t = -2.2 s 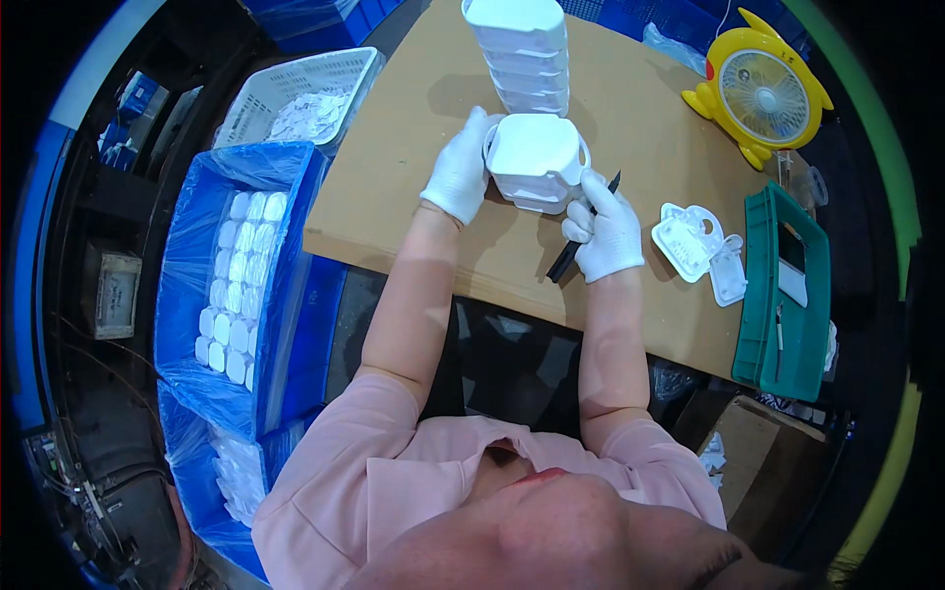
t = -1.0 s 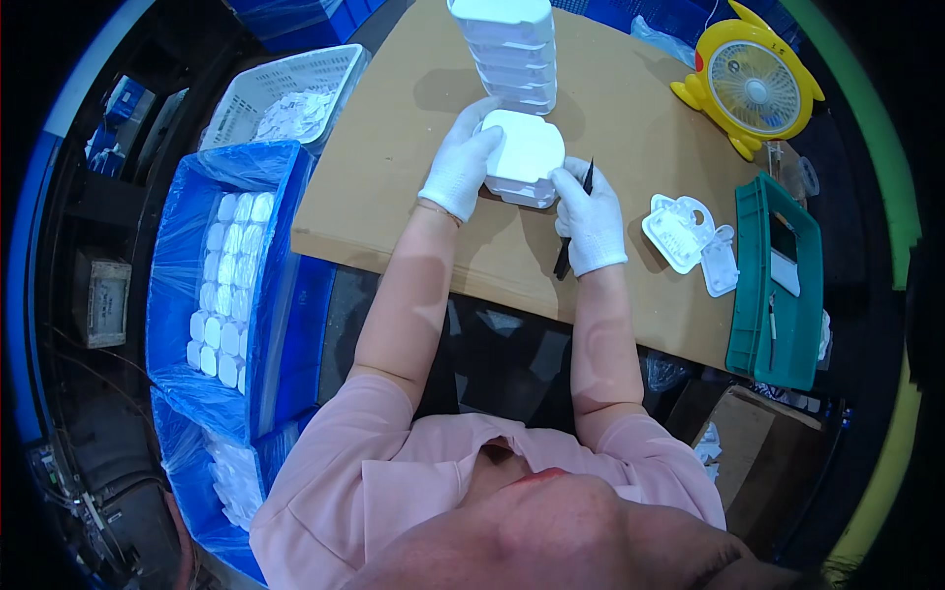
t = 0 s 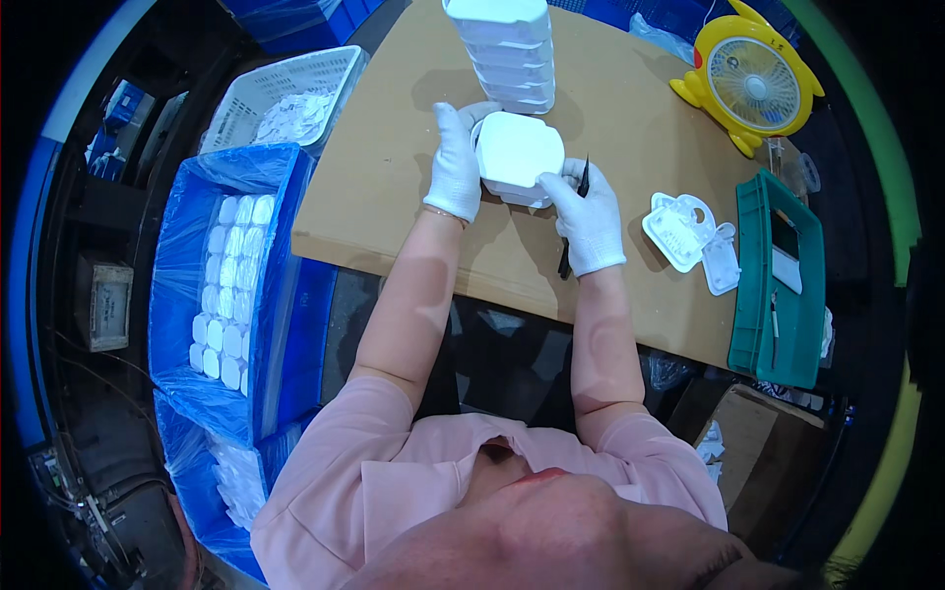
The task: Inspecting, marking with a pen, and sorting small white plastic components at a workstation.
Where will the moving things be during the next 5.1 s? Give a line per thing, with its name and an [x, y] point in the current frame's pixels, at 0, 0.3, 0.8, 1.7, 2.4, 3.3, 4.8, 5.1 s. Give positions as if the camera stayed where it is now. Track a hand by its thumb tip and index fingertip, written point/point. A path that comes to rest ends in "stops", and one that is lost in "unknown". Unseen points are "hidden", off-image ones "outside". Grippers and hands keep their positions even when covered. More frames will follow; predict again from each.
black craft knife: [576, 218] [575, 219] [575, 219] [574, 218] [572, 217] [658, 279] [640, 280] [640, 280]
white plastic cover with loop: [521, 149] [520, 150] [521, 149] [518, 149] [518, 149] [603, 206] [556, 217] [535, 224]
left hand: [436, 102]/[498, 108] [479, 109]/[500, 110] [477, 122]/[495, 106] [477, 126]/[495, 109] [456, 103]/[495, 102] [652, 327]/[562, 91] [500, 201]/[528, 151] [491, 207]/[514, 157]
right hand: [541, 173]/[552, 168] [542, 173]/[551, 168] [541, 173]/[551, 166] [538, 173]/[548, 167] [543, 170]/[549, 165] [638, 222]/[627, 229] [594, 285]/[599, 242] [580, 291]/[579, 236]

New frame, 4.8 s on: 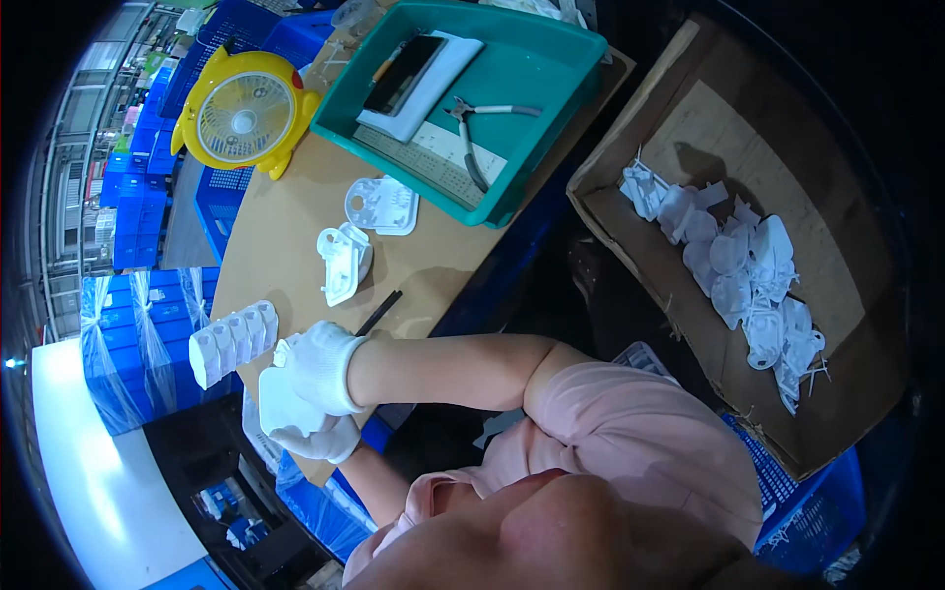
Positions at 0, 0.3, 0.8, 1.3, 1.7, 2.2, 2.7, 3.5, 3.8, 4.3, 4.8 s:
white plastic cover with loop: [291, 401] [290, 416] [323, 467] [315, 371] [318, 370] [321, 369] [320, 373] [319, 377] [319, 377] [313, 379] [310, 381]
cotton-wrapped swab stick: hidden hidden hidden hidden hidden hidden [255, 203] [322, 338] [315, 312] [325, 305] [341, 332]
left hand: [272, 433]/[271, 382] [273, 439]/[277, 386] [303, 502]/[303, 440] [303, 404]/[295, 348] [308, 393]/[306, 338] [314, 392]/[314, 333] [321, 394]/[307, 339] [310, 402]/[307, 338] [309, 404]/[308, 338] [299, 410]/[306, 336] [299, 417]/[303, 335]
right hand: [332, 395]/[315, 373] [325, 413]/[302, 393] [350, 425]/[351, 412] [322, 358]/[316, 345] [348, 46]/[358, 40] [370, 38]/[377, 29] [308, 217]/[278, 210] [361, 340]/[333, 344] [356, 314]/[327, 315] [366, 311]/[339, 311] [377, 330]/[349, 332]

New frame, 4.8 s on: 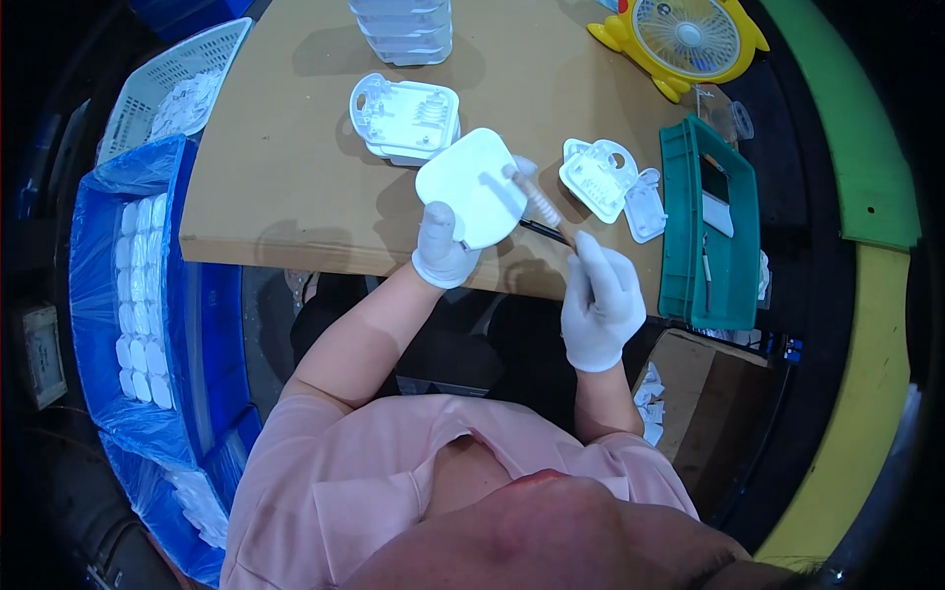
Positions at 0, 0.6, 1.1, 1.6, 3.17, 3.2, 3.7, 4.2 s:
white plastic cover with loop: [472, 187] [483, 183] [480, 182] [488, 179] [427, 195] [420, 190] [401, 105] [395, 103]
cotton-wrapped swab stick: [542, 204] [780, 133] [719, 82] hidden hidden hidden hidden hidden
left hand: [432, 207]/[503, 140] [446, 201]/[498, 143] [456, 205]/[498, 150] [471, 204]/[499, 145] [484, 274]/[440, 122] [480, 266]/[438, 120] [359, 147]/[358, 109] [382, 141]/[368, 104]
right hand: [578, 259]/[583, 237] [751, 160]/[754, 148] [709, 96]/[720, 109] [703, 99]/[711, 106] [465, 266]/[474, 130] [463, 259]/[473, 124] [459, 151]/[463, 48] [444, 151]/[449, 55]

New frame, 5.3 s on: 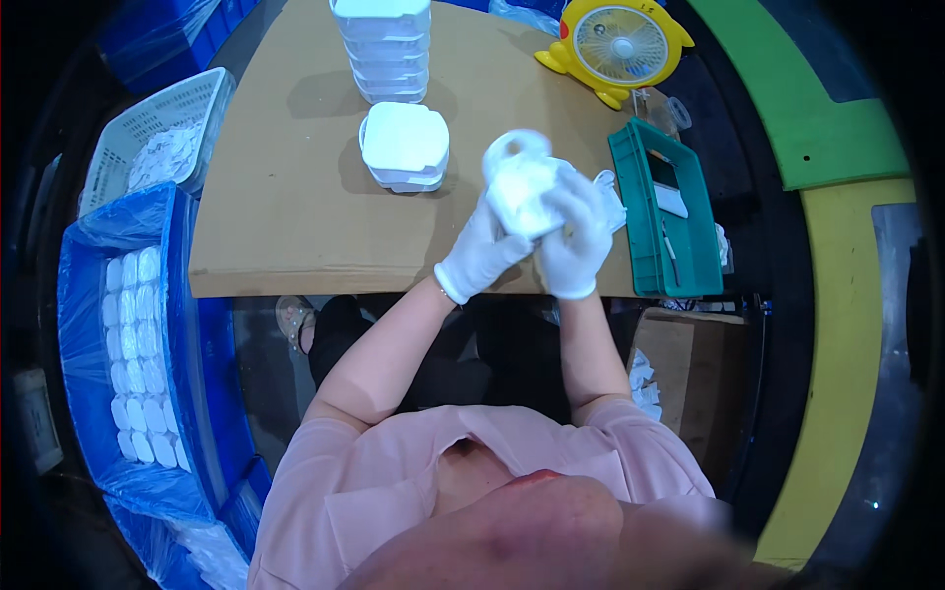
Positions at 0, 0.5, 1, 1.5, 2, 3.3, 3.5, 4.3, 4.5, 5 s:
black craft knife: hidden hidden [511, 243] [518, 229] [527, 212] [383, 306] [362, 248] [518, 223] [519, 238] [489, 254]
white plastic cover with loop: [524, 186] [513, 221] [290, 470] outside [423, 230] [210, 267] [218, 276] [450, 236] [470, 229] [471, 234]
left hand: [539, 245]/[526, 179] [502, 234]/[512, 162] [195, 402]/[197, 290] unknown
right hand: [546, 204]/[552, 193] [548, 240]/[551, 219] [534, 245]/[532, 238] [508, 228]/[529, 230] [520, 205]/[518, 204] [378, 300]/[344, 305] [358, 225]/[329, 213] [525, 230]/[495, 218] [512, 240]/[515, 219] [502, 264]/[495, 242]

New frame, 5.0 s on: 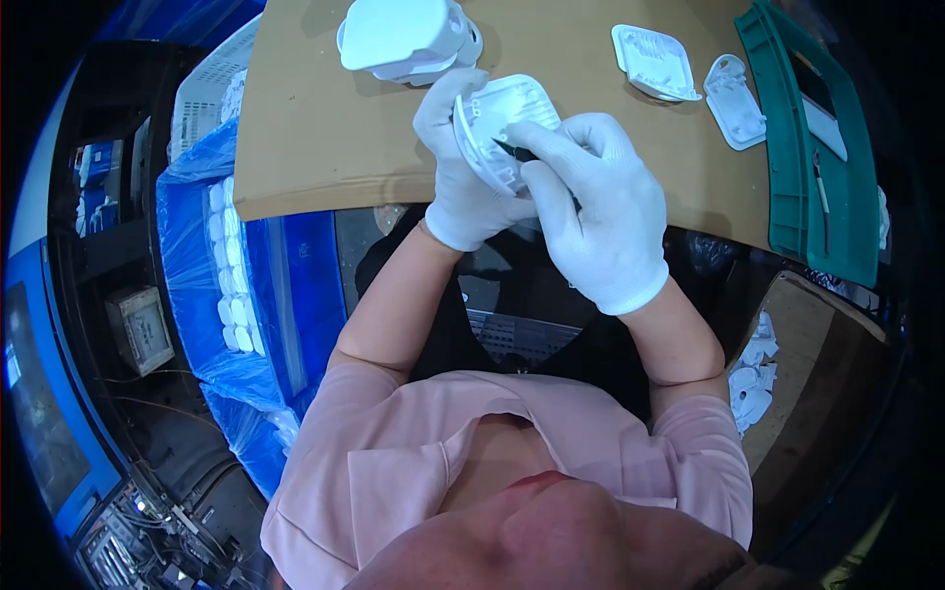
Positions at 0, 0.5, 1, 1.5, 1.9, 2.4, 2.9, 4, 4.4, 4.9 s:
black craft knife: [529, 156] [533, 158] [533, 151] [550, 163] [577, 222] [579, 174] [563, 166] [530, 162] [610, 186] [661, 176]
white plastic cover with loop: [502, 130] [513, 127] [512, 123] [491, 115] [487, 113] [460, 121] [451, 124] [374, 27] stops
white plastic cover with loop: [656, 63] [656, 63] [656, 63] [656, 63] [656, 63] [656, 63] [656, 63] [656, 63] [656, 63] [646, 84]
left hand: [572, 180]/[469, 82] [580, 192]/[473, 88] [579, 192]/[480, 85] [557, 187]/[445, 77] [505, 173]/[429, 71] [465, 168]/[424, 77] [470, 159]/[367, 68] [370, 65]/outside [455, 38]/outside [612, 115]/[623, 95]
right hand: [536, 171]/[524, 140] [539, 172]/[516, 141] [544, 166]/[519, 135] [564, 190]/[526, 157] [554, 257]/[585, 220] [523, 165]/[531, 120] [514, 149]/[510, 125] [498, 122]/[500, 83] [582, 130]/[587, 103] [643, 127]/[660, 105]

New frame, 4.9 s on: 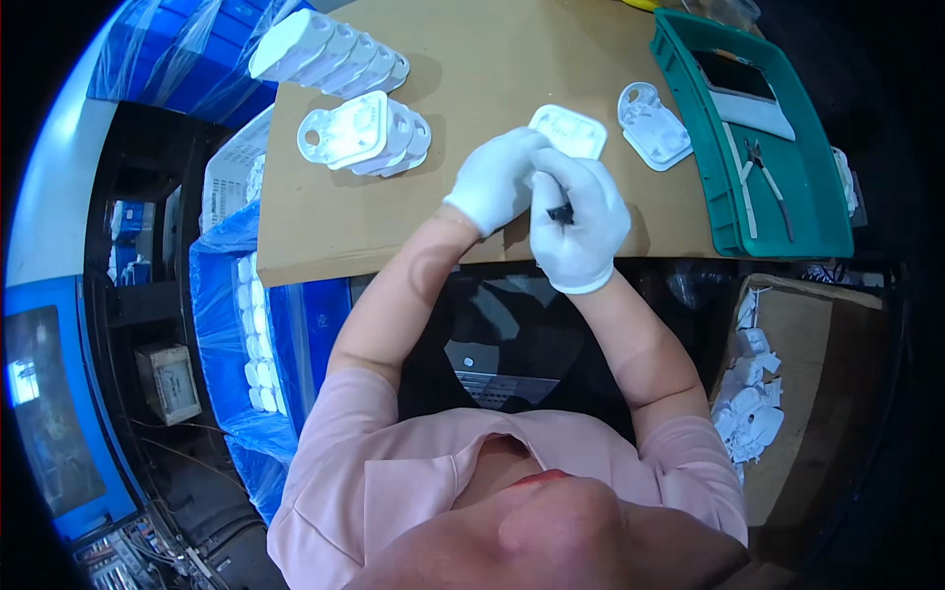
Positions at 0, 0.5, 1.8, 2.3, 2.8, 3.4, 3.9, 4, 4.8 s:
black craft knife: [561, 214] [515, 193] [480, 181] [483, 178] [484, 179] [515, 225] [490, 195] [472, 193] [439, 164]
white plastic cover with loop: [565, 137] [496, 158] [477, 155] [479, 154] [476, 150] [466, 164] [416, 136] [401, 128] [351, 123]
left hand: [541, 173]/[548, 153] [483, 192]/[460, 130] [494, 187]/[446, 130] [495, 192]/[448, 133] [497, 192]/[438, 133] [511, 209]/[436, 134] [349, 198]/[253, 158] [285, 193]/[246, 163] [323, 165]/[312, 133]
right hand: [541, 177]/[540, 155] [490, 180]/[501, 172] [480, 189]/[474, 170] [489, 186]/[477, 169] [488, 191]/[487, 176] [484, 203]/[484, 181] [492, 138]/[468, 138] [471, 132]/[452, 136] [409, 117]/[408, 120]

